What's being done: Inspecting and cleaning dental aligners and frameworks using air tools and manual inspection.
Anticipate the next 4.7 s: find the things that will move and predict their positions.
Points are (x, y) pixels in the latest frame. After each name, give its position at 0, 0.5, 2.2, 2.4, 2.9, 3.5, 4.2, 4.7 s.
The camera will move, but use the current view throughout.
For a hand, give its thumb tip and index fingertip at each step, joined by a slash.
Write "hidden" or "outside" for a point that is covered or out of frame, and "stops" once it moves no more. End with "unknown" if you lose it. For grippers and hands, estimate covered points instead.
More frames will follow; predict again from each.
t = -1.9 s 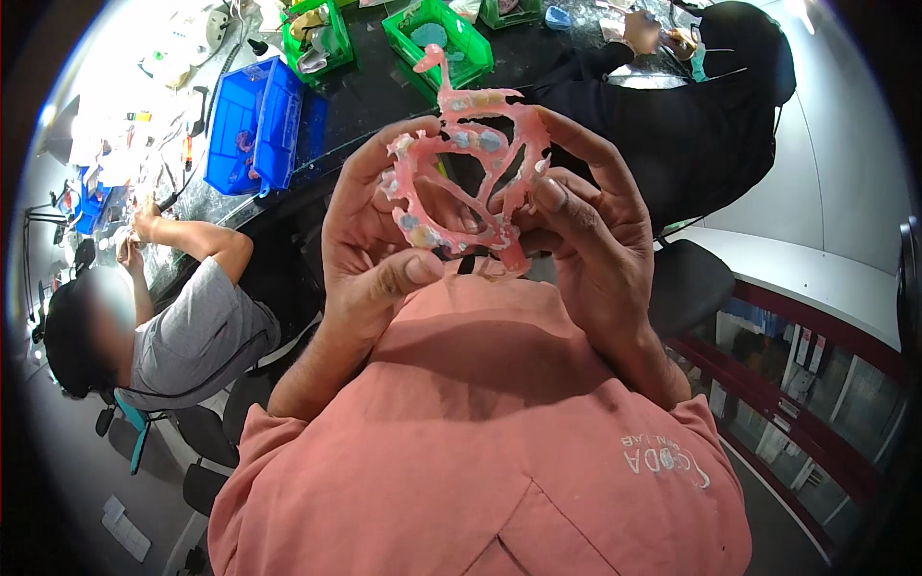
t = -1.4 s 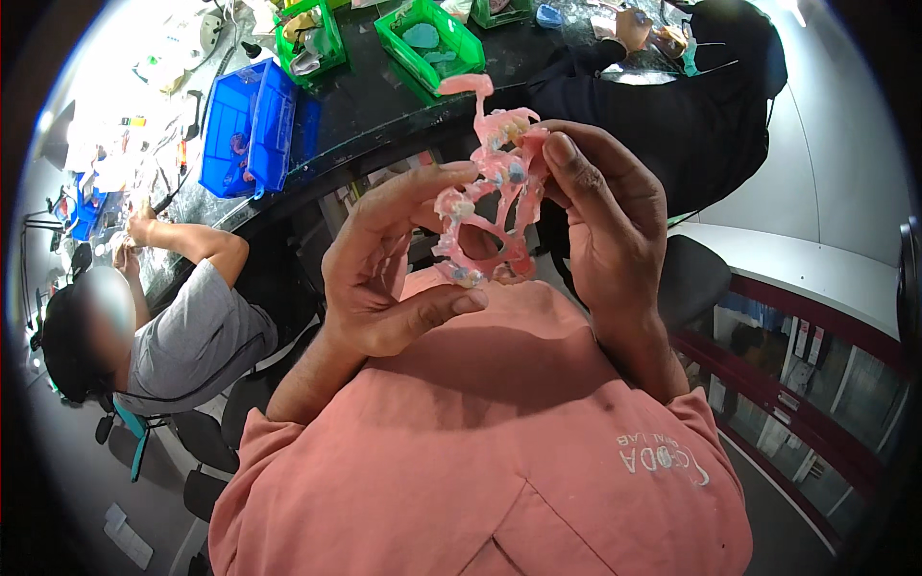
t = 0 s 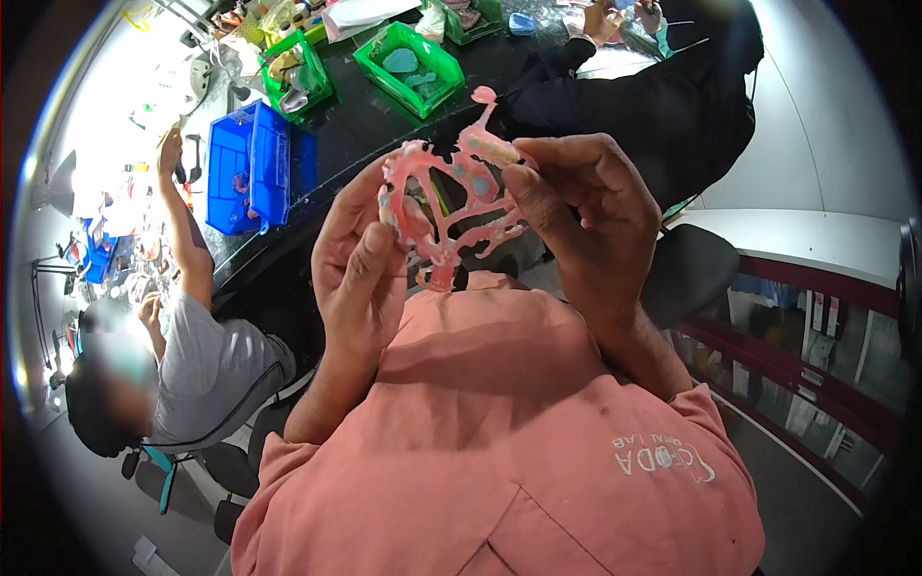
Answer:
pink dental framework with sprues: (454, 194) (429, 193) (365, 164) (355, 140) stops
left hand: (378, 233)/(389, 159) (336, 193)/(400, 149) (365, 186)/(365, 177) (343, 163)/(338, 164) (382, 250)/(388, 252) (407, 246)/(409, 247) (423, 261)/(423, 250) (409, 252)/(412, 240)
right hand: (511, 188)/(527, 152) (506, 163)/(475, 163) (495, 189)/(482, 173) (484, 227)/(474, 216) (536, 283)/(544, 273) (555, 328)/(556, 329) (551, 346)/(552, 344) (542, 336)/(542, 333)

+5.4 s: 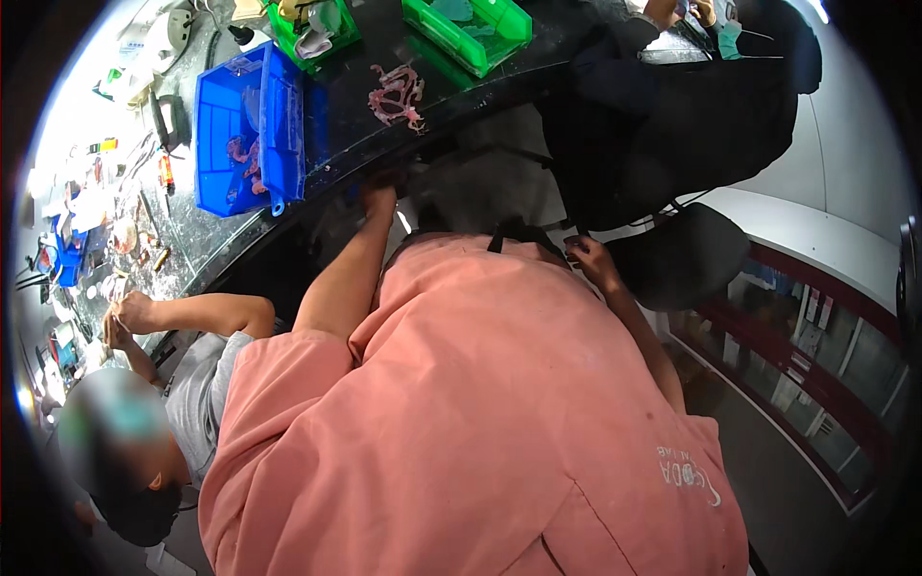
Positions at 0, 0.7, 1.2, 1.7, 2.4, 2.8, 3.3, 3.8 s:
foil scalpel blade packet: hidden (369, 195) (401, 181) (578, 237) (464, 540) outside outside outside
left hand: (395, 175)/(391, 170) (371, 203)/(363, 196) (401, 187)/(404, 186) (562, 270)/(560, 258) (469, 533)/(467, 528) outside/(473, 575) outside outside
right hand: (568, 245)/(565, 243) (567, 263)/(562, 260) (526, 189)/(517, 182) (606, 209)/(584, 210) (477, 541)/(466, 545) outside outside outside

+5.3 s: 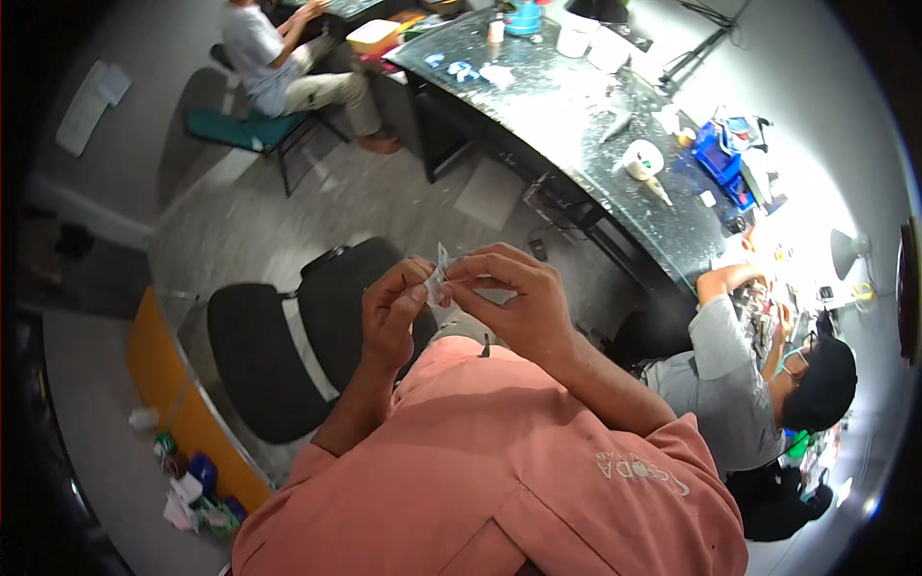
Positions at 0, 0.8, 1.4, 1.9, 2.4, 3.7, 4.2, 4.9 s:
foil scalpel blade packet: (439, 276) (462, 69) (480, 73) (487, 92) (466, 55) stops
new scalpel blade: hidden hidden hidden (515, 125) (544, 148) (532, 151) hidden hidden
left hand: (419, 291)/(427, 301) (457, 79)/(453, 79) (470, 77)/(464, 82) (474, 93)/(472, 98) (462, 53)/(452, 56) (391, 273)/(389, 271) (433, 193)/(432, 191) (367, 83)/(395, 81)
right hand: (454, 288)/(454, 272) (470, 77)/(473, 70) (488, 77)/(496, 73) (516, 86)/(518, 86) (545, 127)/(550, 132) (533, 177)/(536, 173) (534, 164)/(538, 161) (635, 122)/(637, 116)

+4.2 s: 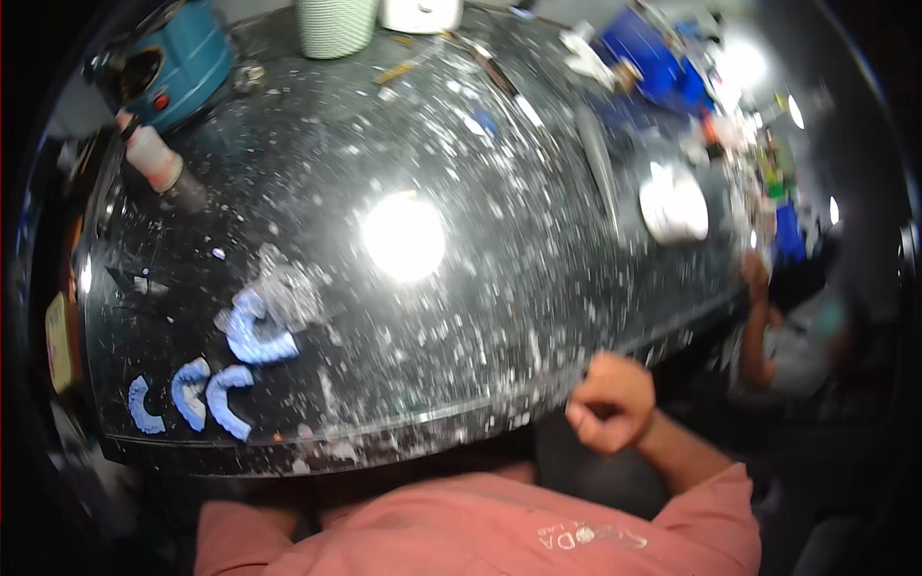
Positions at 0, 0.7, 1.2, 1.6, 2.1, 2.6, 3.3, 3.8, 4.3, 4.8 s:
metal scalpel handle: (519, 101) hidden hidden (560, 101) (351, 268) (323, 195) (344, 202) (351, 193) (370, 218) (342, 195)
used scalpel blade: hidden hidden hidden hidden (310, 204) (335, 137) (405, 165) (404, 157) (434, 128) (489, 253)
left hand: (339, 417)/(328, 408) outside (252, 575)/(252, 540) unknown
right hand: (568, 409)/(575, 404) (576, 109)/(565, 92) (568, 118)/(562, 110) (551, 105)/(554, 90) (394, 334)/(372, 329) (378, 163)/(350, 157) (385, 169)/(375, 165) (398, 149)/(392, 146) (475, 98)/(444, 87) (513, 313)/(509, 288)

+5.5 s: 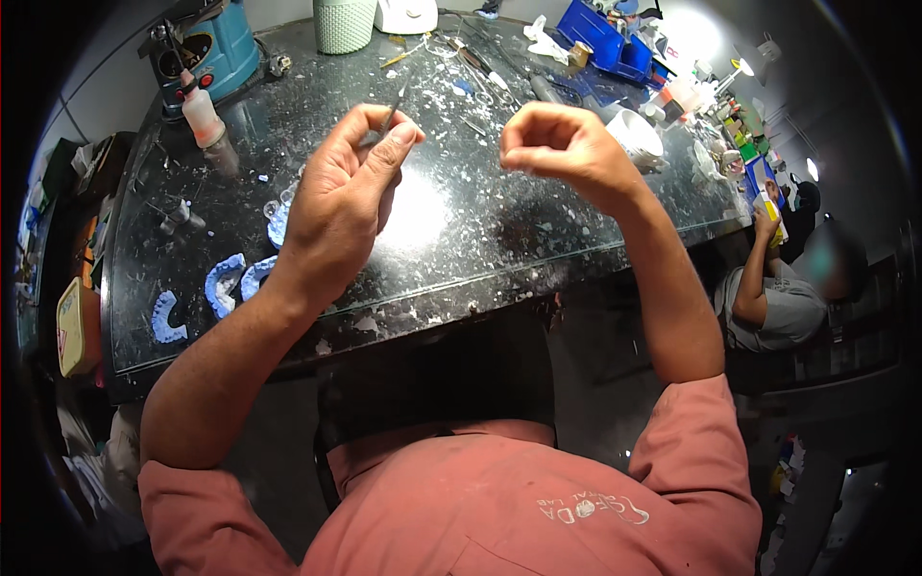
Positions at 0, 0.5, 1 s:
metal scalpel handle: (386, 130) (411, 122) (411, 125)
new scalpel blade: (501, 156) (438, 86) (439, 93)
left hand: (410, 127)/(431, 134) (409, 135)/(443, 151) (412, 138)/(443, 150)
right hand: (504, 156)/(508, 153) (478, 70)/(469, 69) (471, 82)/(463, 84)

